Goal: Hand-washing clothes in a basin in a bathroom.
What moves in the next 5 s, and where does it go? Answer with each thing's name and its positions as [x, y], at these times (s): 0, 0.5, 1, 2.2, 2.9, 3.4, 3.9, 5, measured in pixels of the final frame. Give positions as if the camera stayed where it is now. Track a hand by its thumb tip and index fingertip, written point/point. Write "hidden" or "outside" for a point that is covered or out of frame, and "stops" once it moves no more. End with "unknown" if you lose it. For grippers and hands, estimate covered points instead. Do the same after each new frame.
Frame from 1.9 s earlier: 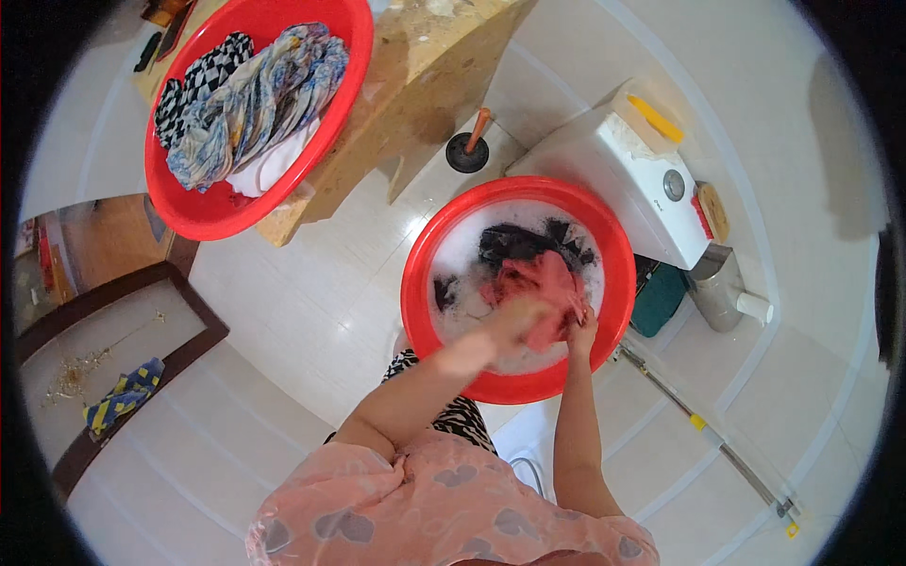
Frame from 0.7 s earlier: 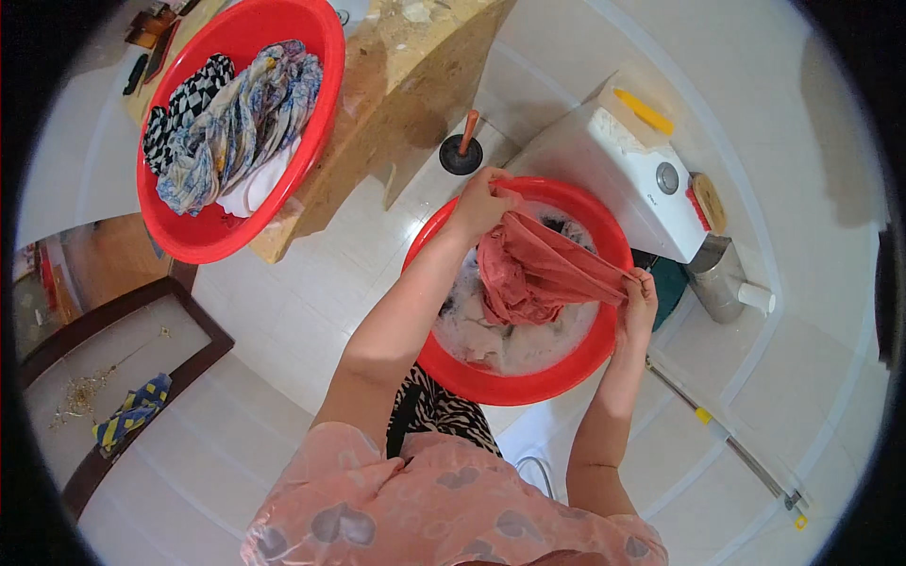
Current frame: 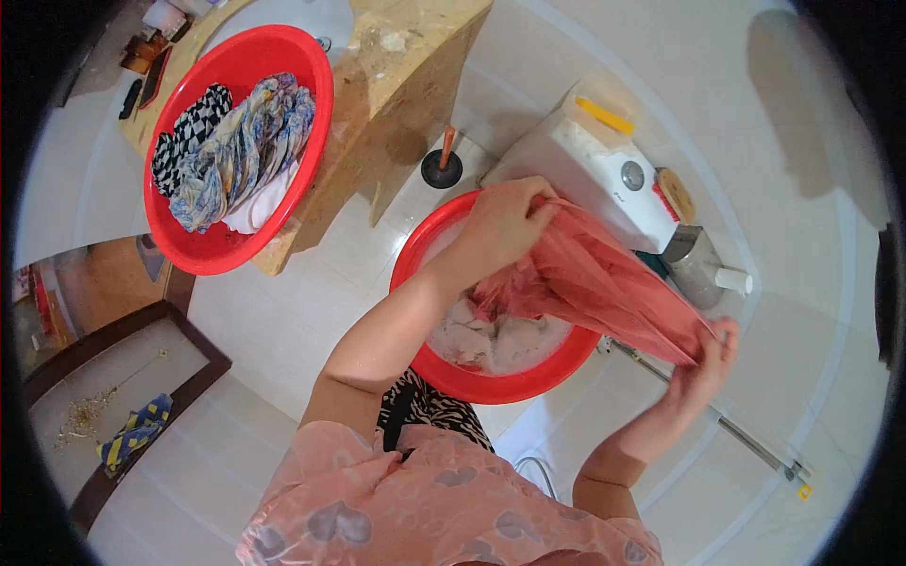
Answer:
coral pink garment: [595, 280] [690, 339] [555, 305] [552, 299] [547, 299] [609, 302] [682, 366] [504, 288]
left hand: [553, 210]/[550, 201] [723, 263]/[702, 257] [644, 405]/[636, 395] [537, 346]/[543, 327] [499, 236]/[512, 233] [509, 209]/[520, 198] [539, 250]/[547, 194] [492, 297]/[481, 293]
right hand: [705, 328]/[718, 327] [767, 415]/[778, 408] [557, 361]/[555, 351] [565, 289]/[558, 274] [594, 350]/[588, 348] [676, 353]/[675, 350] [764, 467]/[772, 447] [538, 279]/[555, 270]

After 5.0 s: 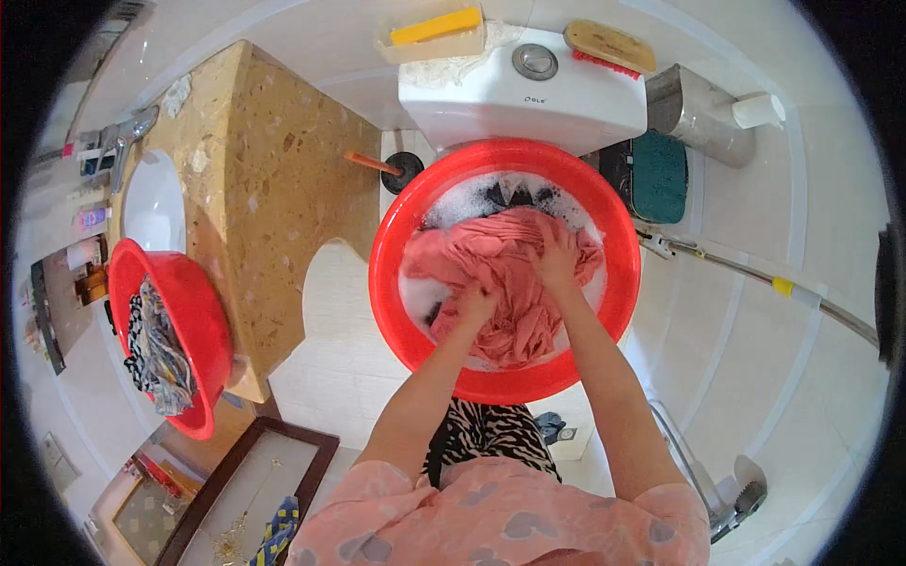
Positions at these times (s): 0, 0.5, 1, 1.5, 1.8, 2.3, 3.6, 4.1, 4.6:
coral pink garment: [504, 272] [536, 293] [508, 288] [512, 283] [515, 277] [512, 253] [515, 258] [515, 253] [512, 280]
left hand: [500, 287]/[488, 286] [399, 351]/[414, 326] [488, 334]/[485, 313] [496, 279]/[490, 263] [500, 276]/[488, 257] [488, 305]/[484, 279] [499, 295]/[479, 272] [495, 322]/[478, 298] [508, 281]/[496, 267]
right hand: [533, 243]/[544, 222] [659, 254]/[654, 251] [565, 284]/[566, 262] [540, 260]/[551, 235] [558, 259]/[559, 251] [581, 230]/[585, 216] [561, 222]/[569, 223] [528, 242]/[539, 222] [496, 305]/[504, 292]

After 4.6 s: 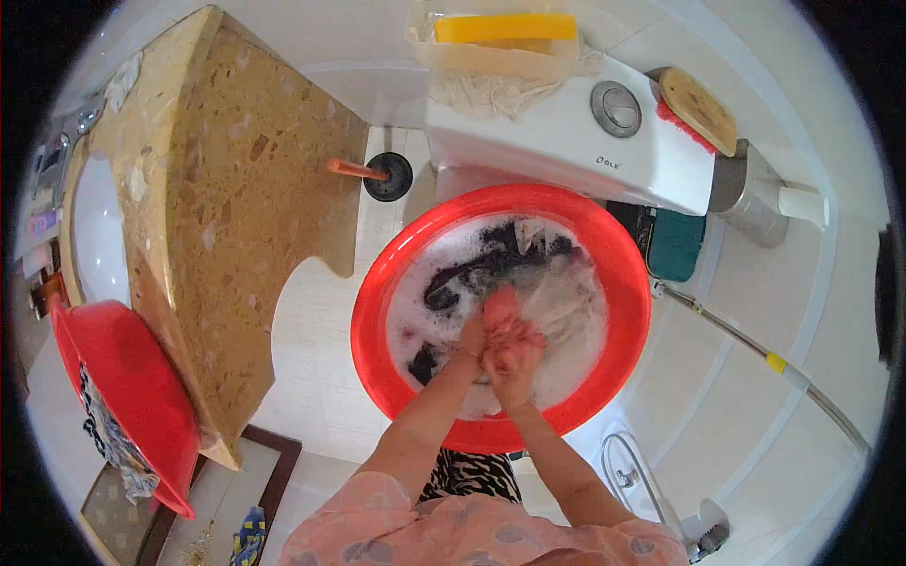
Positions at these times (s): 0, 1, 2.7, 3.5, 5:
coral pink garment: [507, 325] [502, 307] [523, 312] [506, 311] [508, 303]
left hand: [501, 323]/[488, 304] [483, 372]/[491, 350] [520, 357]/[518, 322] [492, 316]/[483, 302] [444, 337]/[446, 321]
right hand: [490, 356]/[500, 343] [513, 312]/[521, 285] [545, 305]/[555, 279] [492, 286]/[502, 287] [543, 303]/[548, 295]

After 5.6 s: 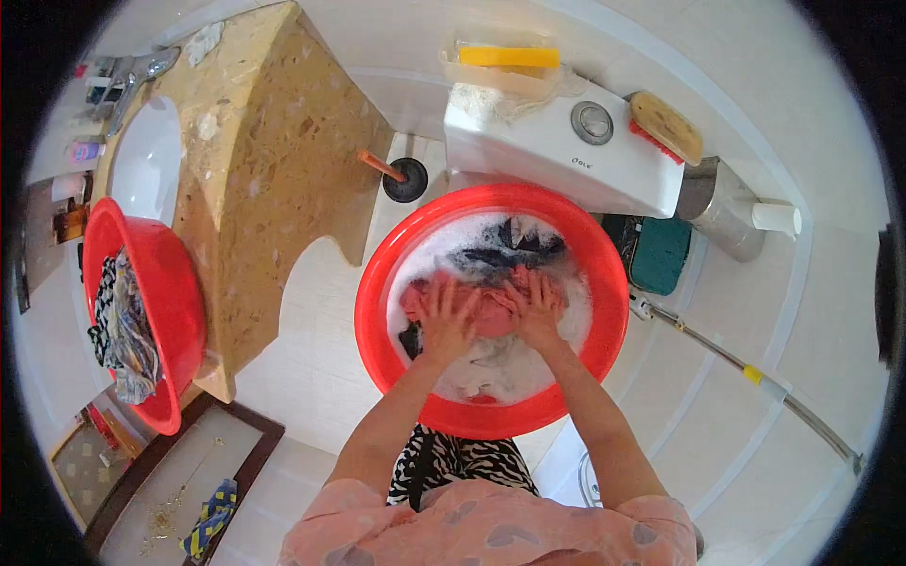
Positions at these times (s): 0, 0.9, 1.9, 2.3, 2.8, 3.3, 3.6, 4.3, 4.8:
coral pink garment: [487, 307] [480, 338] [528, 383] [517, 396] [542, 381] [532, 369] [531, 387] [523, 387] [519, 365]
left hand: [471, 319]/[473, 295] [435, 307]/[456, 316] [511, 338]/[541, 344] [510, 362]/[527, 361] [503, 363]/[512, 329] [518, 386]/[516, 338] [521, 405]/[515, 354] [538, 435]/[555, 427] [523, 413]/[536, 405]
right hand: [515, 309]/[511, 283] [507, 392]/[506, 370] [563, 312]/[551, 306] [558, 350]/[550, 340] [582, 337]/[581, 336] [565, 321]/[549, 312] [581, 350]/[544, 340] [488, 339]/[487, 336] [496, 325]/[496, 326]

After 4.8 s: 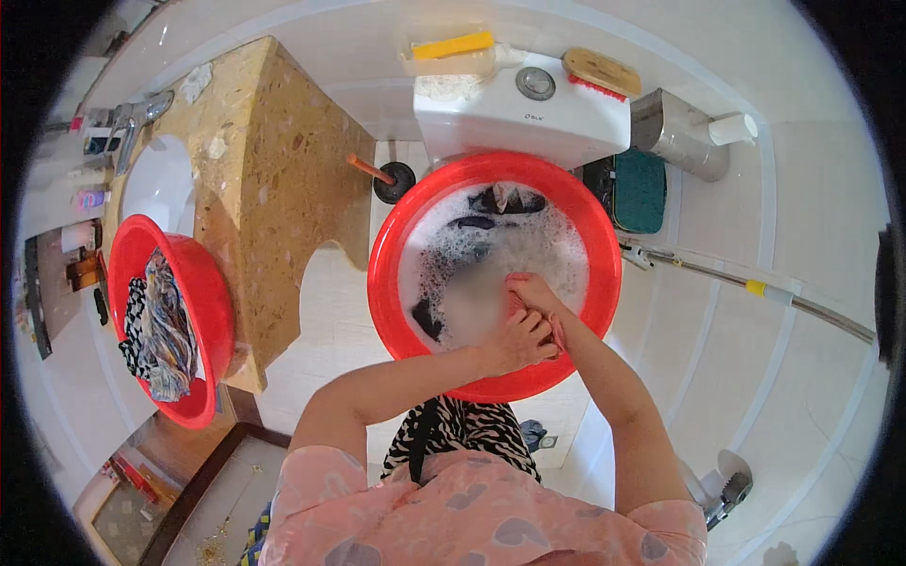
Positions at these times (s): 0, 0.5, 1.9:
coral pink garment: [525, 304] [513, 313] [157, 319]
left hand: [540, 356]/[551, 345] [554, 346]/[554, 326] [209, 360]/[164, 362]
right hand: [503, 285]/[503, 288] [550, 283]/[536, 282] [535, 248]/[535, 232]

